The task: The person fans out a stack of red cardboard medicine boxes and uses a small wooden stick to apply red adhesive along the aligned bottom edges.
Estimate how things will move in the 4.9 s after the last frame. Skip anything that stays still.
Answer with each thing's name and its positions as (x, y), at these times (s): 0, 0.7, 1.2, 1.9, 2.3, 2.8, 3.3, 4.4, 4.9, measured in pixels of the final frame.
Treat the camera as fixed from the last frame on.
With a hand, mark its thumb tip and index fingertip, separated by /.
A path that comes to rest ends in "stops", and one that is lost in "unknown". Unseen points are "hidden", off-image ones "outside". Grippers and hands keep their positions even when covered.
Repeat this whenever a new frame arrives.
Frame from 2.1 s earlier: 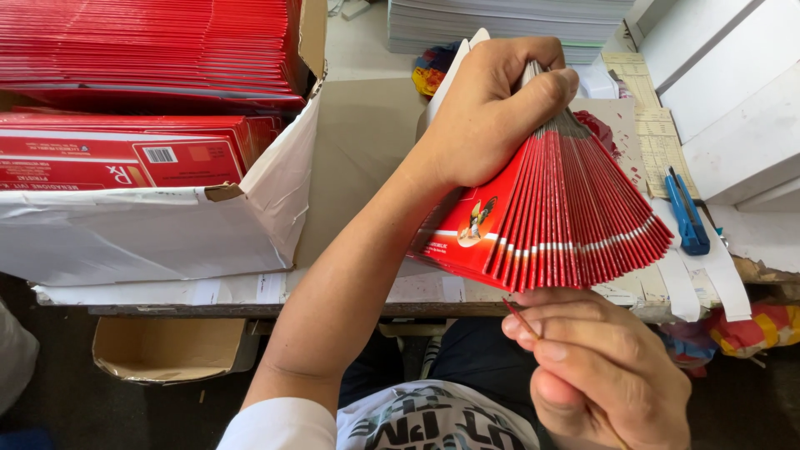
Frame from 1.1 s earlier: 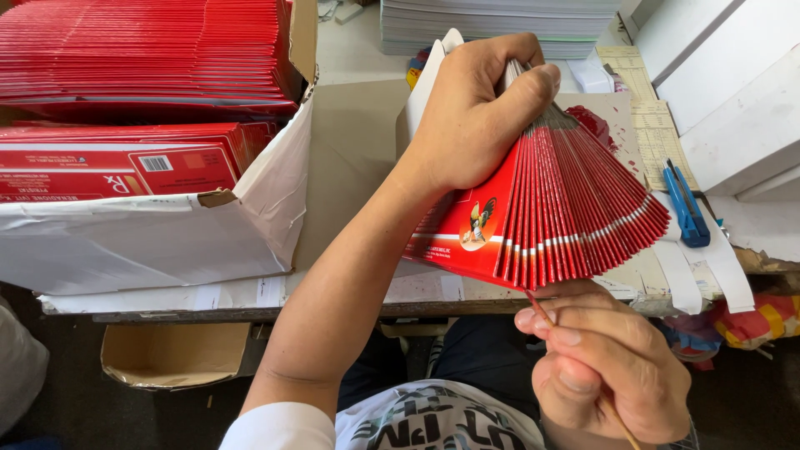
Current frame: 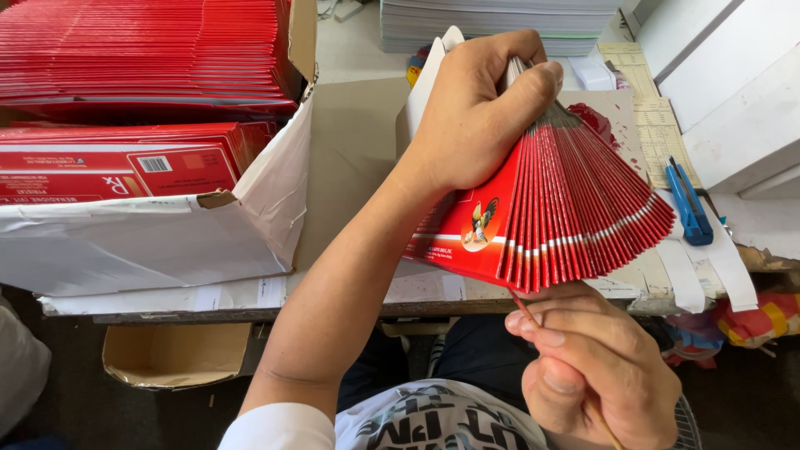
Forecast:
stack of flat red cardboard boxes: (550, 202) (550, 202) (549, 202) (547, 200) (534, 179) (494, 142) hidden (441, 132) (483, 139)
thin wooden stick: (568, 371) (563, 364) (562, 360) (553, 362) (638, 375) (650, 242) (655, 200) hidden (662, 199)
multicolored cloth rag: (416, 65) (416, 65) (416, 65) (416, 65) (416, 65) (416, 65) (416, 65) (416, 65) (454, 86)
left hand: (553, 71)/(534, 98) (553, 69)/(532, 100) (549, 70)/(531, 97) (548, 70)/(533, 98) (530, 52)/(512, 87) (475, 11)/(467, 42) unknown
right hand: (555, 360)/(564, 331) (538, 343)/(548, 319) (530, 339)/(541, 315) (514, 337)/(533, 315) (590, 351)/(598, 323) (646, 248)/(646, 229) (638, 214)/(641, 208) (623, 187)/(629, 178) (488, 98)/(490, 112)

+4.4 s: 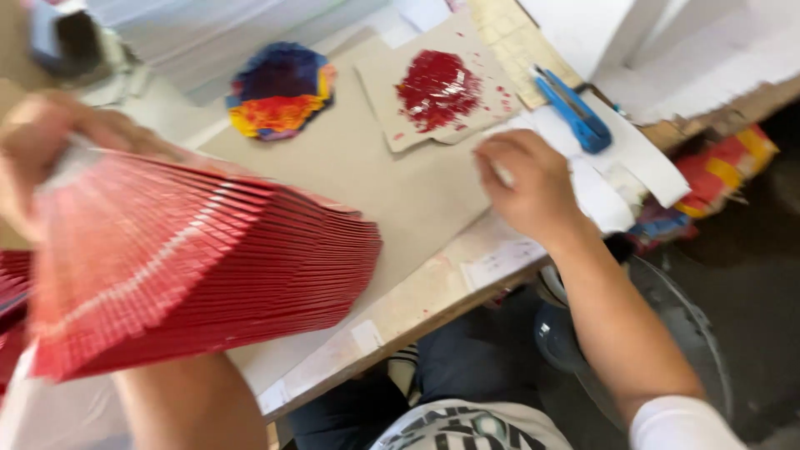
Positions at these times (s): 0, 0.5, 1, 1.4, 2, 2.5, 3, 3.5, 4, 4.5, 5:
stack of flat red cardboard boxes: (200, 256) (259, 230) (259, 230) (280, 302) (271, 229) (281, 306) (272, 252) (280, 303) (277, 239) (283, 240) (271, 217)
multicolored cloth rag: (280, 93) (309, 85) (398, 19) (244, 191) (292, 90) (215, 175) (267, 127) (187, 200) (250, 121) (299, 120) (329, 227)
left hand: (262, 116)/(303, 133) (118, 109)/(164, 143) (124, 97)/(139, 145) (115, 86)/(142, 127) (116, 87)/(133, 135) (103, 100)/(135, 142) (88, 100)/(124, 149) (96, 98)/(132, 145) (82, 100)/(116, 146) (99, 115)/(128, 152) (95, 95)/(122, 141)
right hand: (481, 158)/(479, 149) (334, 92)/(345, 106) outside (22, 381)/(61, 281) (201, 61)/(227, 99) (75, 311)/(84, 120) (163, 117)/(167, 121) (103, 272)/(76, 126) (171, 99)/(171, 58) (283, 93)/(271, 82) (304, 294)/(325, 150)

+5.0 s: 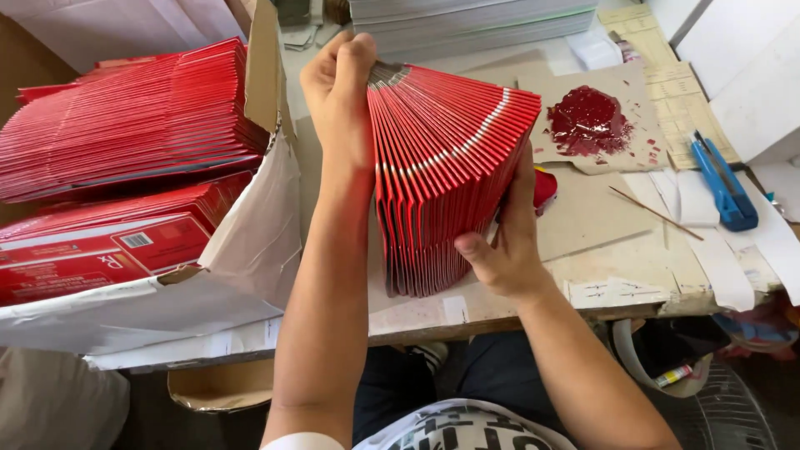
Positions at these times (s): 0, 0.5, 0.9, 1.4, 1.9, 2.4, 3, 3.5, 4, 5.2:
stack of flat red cardboard boxes: (448, 175) (451, 167) (455, 160) stops
left hand: (362, 38)/(358, 79) (368, 43)/(359, 85) (373, 42)/(370, 80) (372, 43)/(380, 75) (377, 42)/(388, 75) (377, 42)/(393, 68) (379, 44)/(375, 86) (378, 44)/(376, 83) (377, 43)/(387, 72) (379, 38)/(372, 81)
right hand: (460, 246)/(513, 136) (453, 247)/(528, 139) (458, 242)/(529, 127) (454, 231)/(532, 132) (451, 233)/(531, 127) (449, 230)/(547, 129) (448, 239)/(546, 131) (462, 228)/(553, 132) (454, 240)/(552, 135) (447, 240)/(554, 130)

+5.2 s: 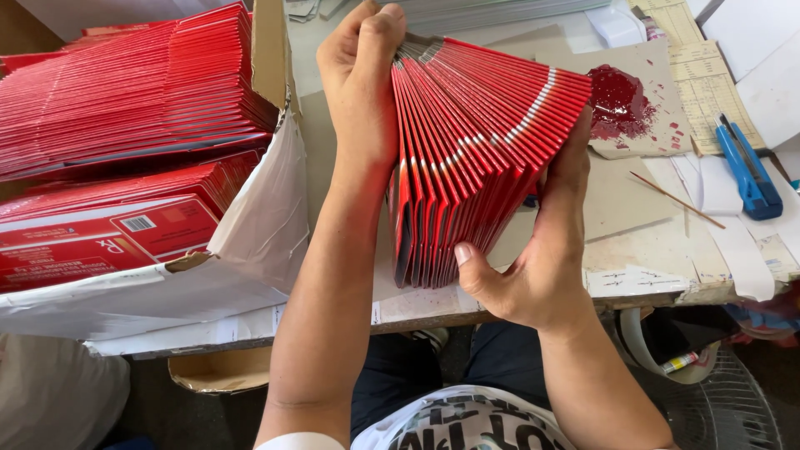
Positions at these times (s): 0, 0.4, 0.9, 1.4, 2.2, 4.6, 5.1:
stack of flat red cardboard boxes: (475, 153) (476, 154) (470, 156) (476, 155) (538, 263) (420, 132) (443, 163)
left hand: (389, 13)/(379, 62) (388, 18)/(390, 54) (382, 13)/(371, 62) (388, 19)/(381, 64) (461, 93)/(441, 146) unknown
right hand: (460, 243)/(587, 125) (453, 244)/(579, 134) (458, 251)/(579, 140) (457, 242)/(585, 138) (595, 300)/(485, 292) (393, 189)/(405, 150) (404, 217)/(419, 186)

